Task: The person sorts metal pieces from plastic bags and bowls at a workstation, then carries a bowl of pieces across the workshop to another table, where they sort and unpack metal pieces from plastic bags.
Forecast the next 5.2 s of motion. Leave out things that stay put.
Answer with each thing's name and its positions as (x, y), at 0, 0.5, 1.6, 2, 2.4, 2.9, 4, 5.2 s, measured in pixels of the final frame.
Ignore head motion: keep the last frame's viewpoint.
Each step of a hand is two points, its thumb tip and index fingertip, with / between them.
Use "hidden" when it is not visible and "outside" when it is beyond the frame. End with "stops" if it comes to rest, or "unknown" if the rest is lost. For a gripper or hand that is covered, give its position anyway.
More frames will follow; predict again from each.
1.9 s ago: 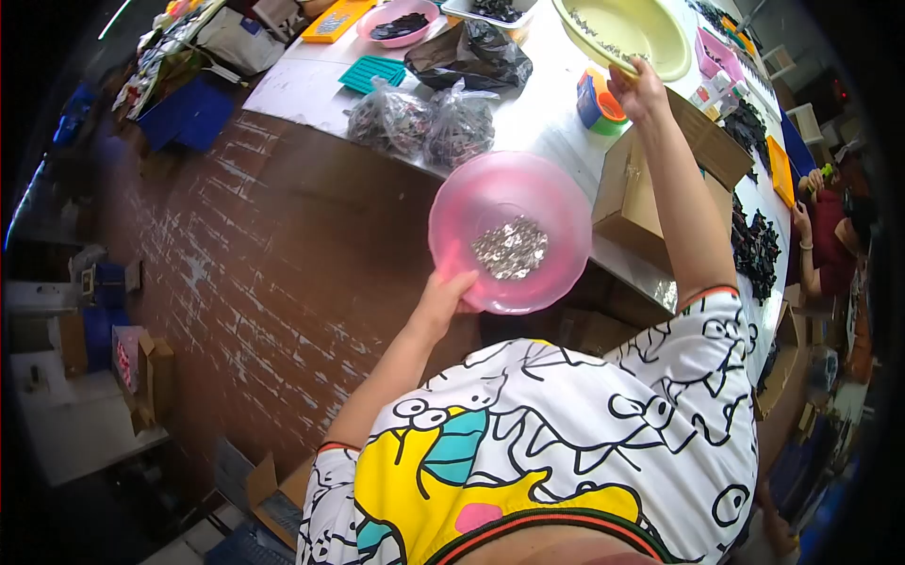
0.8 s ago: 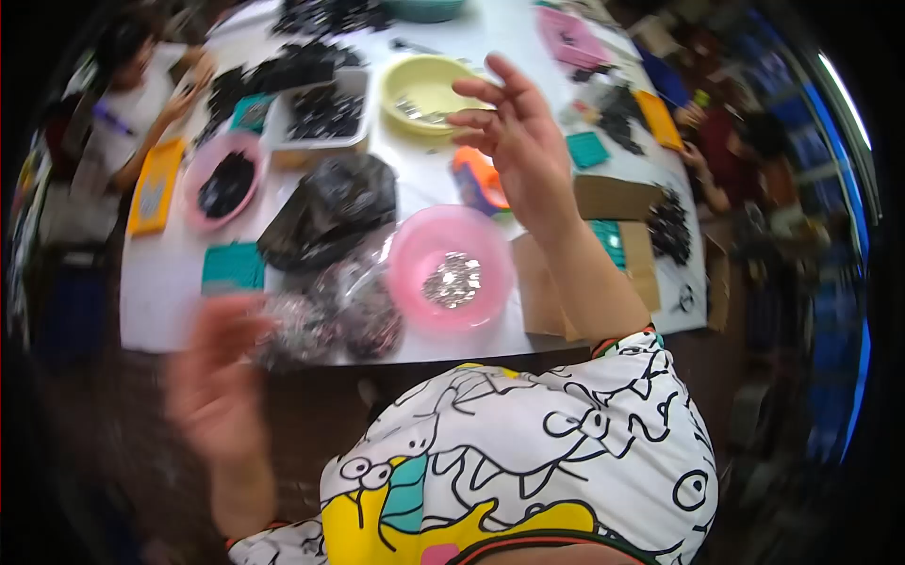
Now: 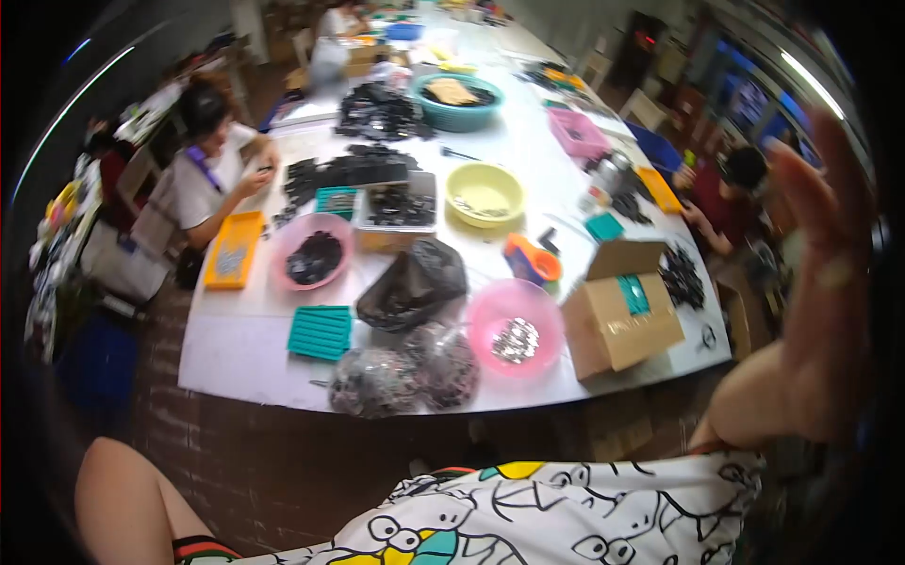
black plastic bag: (413, 284) (413, 284) (416, 278) (417, 279) (421, 274) (421, 265) stops

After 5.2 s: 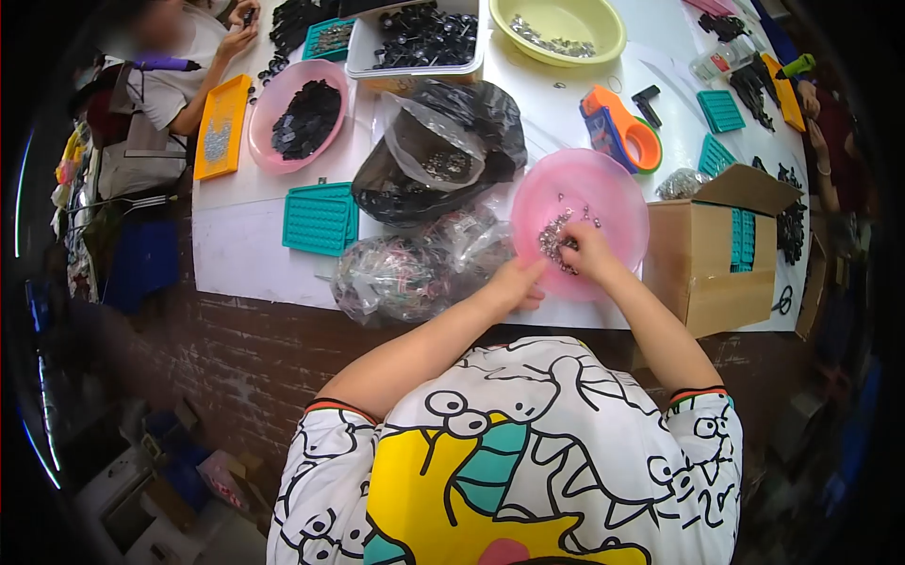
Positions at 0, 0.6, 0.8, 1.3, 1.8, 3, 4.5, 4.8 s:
pink plastic bowl: (580, 223) (577, 227) (577, 227) (577, 227) (577, 227) (590, 227) (464, 44) (442, 55)
pile of silver metal pieces: (561, 240) (553, 240) (553, 240) (553, 240) (553, 240) (588, 223) (481, 68) (469, 84)
left hand: (539, 264)/(545, 269) (413, 133)/(386, 121) (419, 152)/(415, 147) (422, 150)/(430, 145) (408, 153)/(416, 145) (409, 144)/(415, 137) (383, 131)/(391, 134) (391, 128)/(396, 133)
right hand: (565, 251)/(562, 236) (597, 215)/(593, 212) (594, 220)/(588, 217) (442, 161)/(435, 162) (445, 142)/(445, 137) (616, 276)/(618, 258) (520, 100)/(541, 75) (511, 111)/(539, 64)

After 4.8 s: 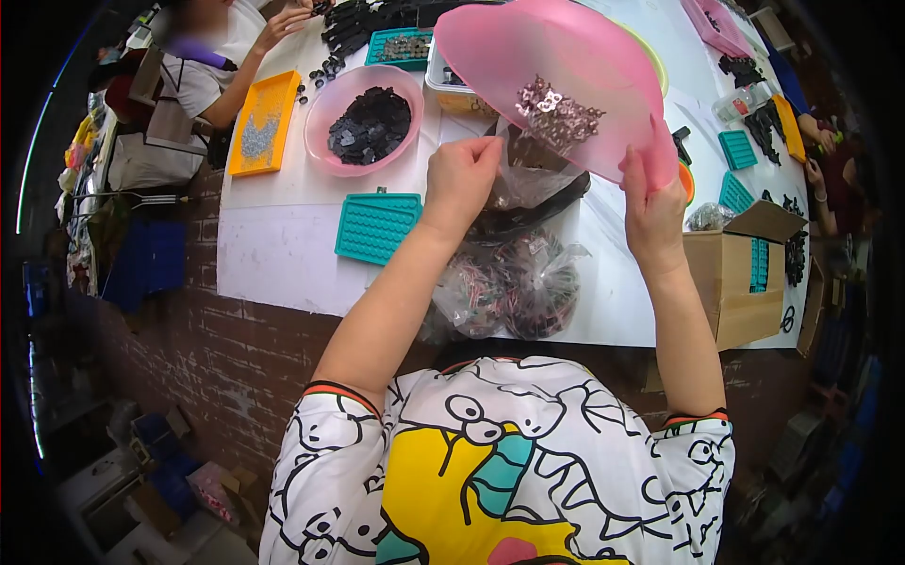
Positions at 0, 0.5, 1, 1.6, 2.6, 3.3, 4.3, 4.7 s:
pink plastic bowl: (557, 88) (590, 90) (638, 278) (617, 258) stops
black plastic bag: (526, 202) (526, 202) (526, 202) (526, 202) (509, 177) stops
translucent plastic bag: (530, 169) (525, 166) (552, 163) (456, 118) (291, 230) (298, 247) (398, 306) (453, 319)
pile of silver metal pieces: (559, 116) hidden hidden (498, 178) stops
left hand: (502, 144)/(499, 150) (492, 144)/(491, 149) (539, 186)/(521, 120) (424, 96)/(437, 94) (240, 239)/(239, 212) (252, 260)/(252, 228) (384, 325)/(387, 304) (438, 347)/(450, 336)
right hand: (632, 152)/(651, 116) (659, 166)/(672, 133) (649, 331)/(642, 330) (644, 342)/(637, 361) (514, 167)/(507, 154) (529, 160)/(515, 159) (435, 298)/(416, 239) (495, 293)/(498, 285)

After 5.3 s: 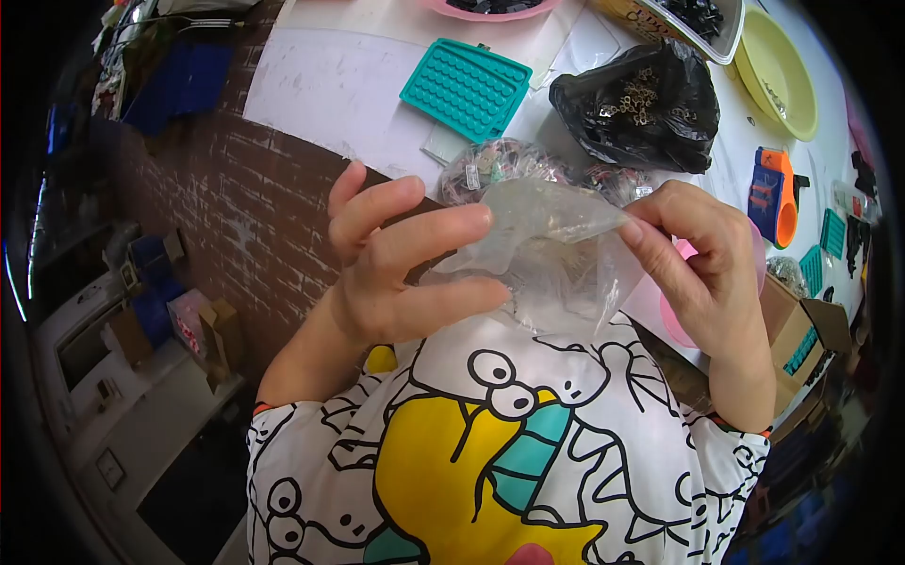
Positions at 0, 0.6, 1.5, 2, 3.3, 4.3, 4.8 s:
translucent plastic bag: (549, 257) (570, 253) (549, 194) (551, 214) (590, 195) (581, 196) (564, 205)
left hand: (485, 278)/(497, 292) (507, 287)/(503, 309) (520, 273)/(523, 288) (502, 262)/(510, 272) (509, 229)/(524, 214) (500, 179)/(497, 170) (489, 243)/(491, 232)
right hand: (628, 232)/(638, 226) (668, 221)/(672, 213) (515, 232)/(503, 217) (544, 200)/(513, 190) (606, 262)/(603, 253) (568, 293)/(564, 262) (713, 93)/(720, 71)

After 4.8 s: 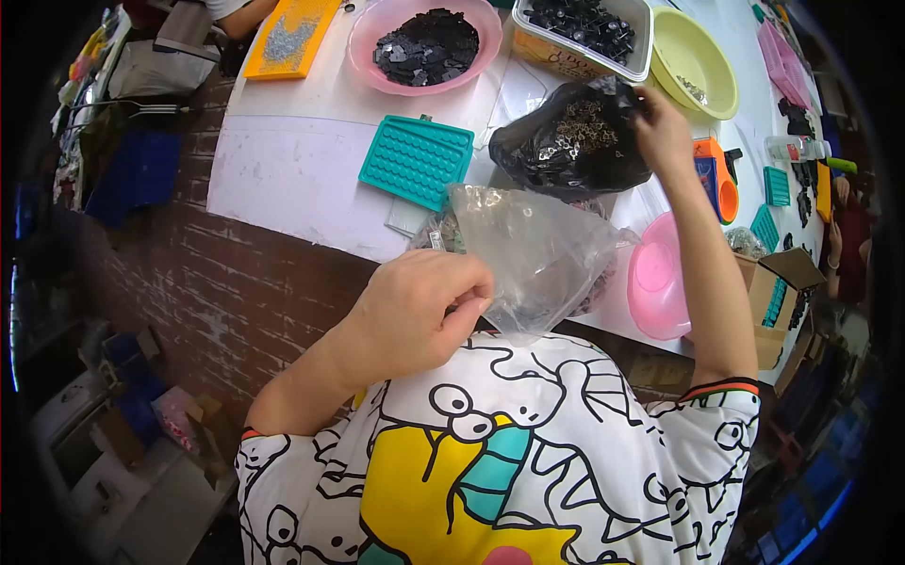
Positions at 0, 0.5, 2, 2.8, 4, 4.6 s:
translucent plastic bag: (530, 257) (533, 239) (557, 248) (581, 271) (553, 271) (542, 258)
pile of silver metal pieces: (583, 127) (583, 127) (600, 140) (613, 140) hidden (531, 250)
left hand: (476, 303)/(476, 293) (470, 264)/(463, 256) (502, 304)/(500, 299) (531, 340)/(533, 336) (523, 317)/(519, 311) (492, 289)/(489, 285)
right hand: (635, 113)/(638, 90) (672, 94)/(668, 72) (620, 115)/(600, 117) (631, 112)/(600, 121) (550, 273)/(528, 267) (574, 277)/(555, 265)

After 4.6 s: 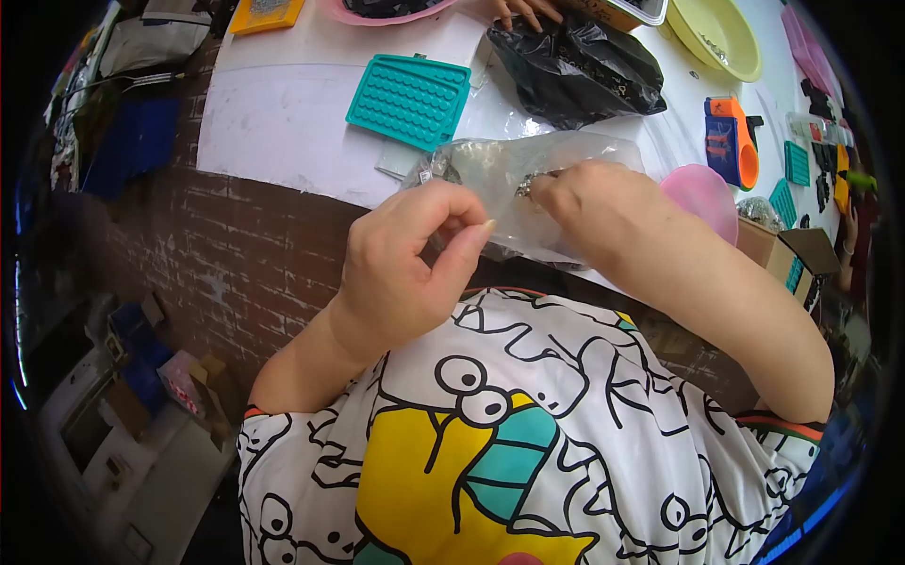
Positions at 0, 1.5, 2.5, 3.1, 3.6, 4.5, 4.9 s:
translucent plastic bag: (537, 191) (541, 170) (564, 181) (562, 167) (570, 39) (619, 45) (619, 45)
pile of silver metal pieces: (527, 185) hidden hidden (581, 155) hidden hidden hidden
left hand: (477, 226)/(472, 221) (532, 232)/(529, 225) (501, 257)/(504, 119) (512, 183)/(535, 150) outside (596, 56)/(596, 6) (702, 180)/(724, 178)
right hand: (579, 221)/(556, 205) (523, 186)/(517, 181) (524, 224)/(529, 214) (597, 234)/(589, 178) (814, 266)/(817, 248) (786, 230)/(781, 229) (786, 232)/(793, 225)

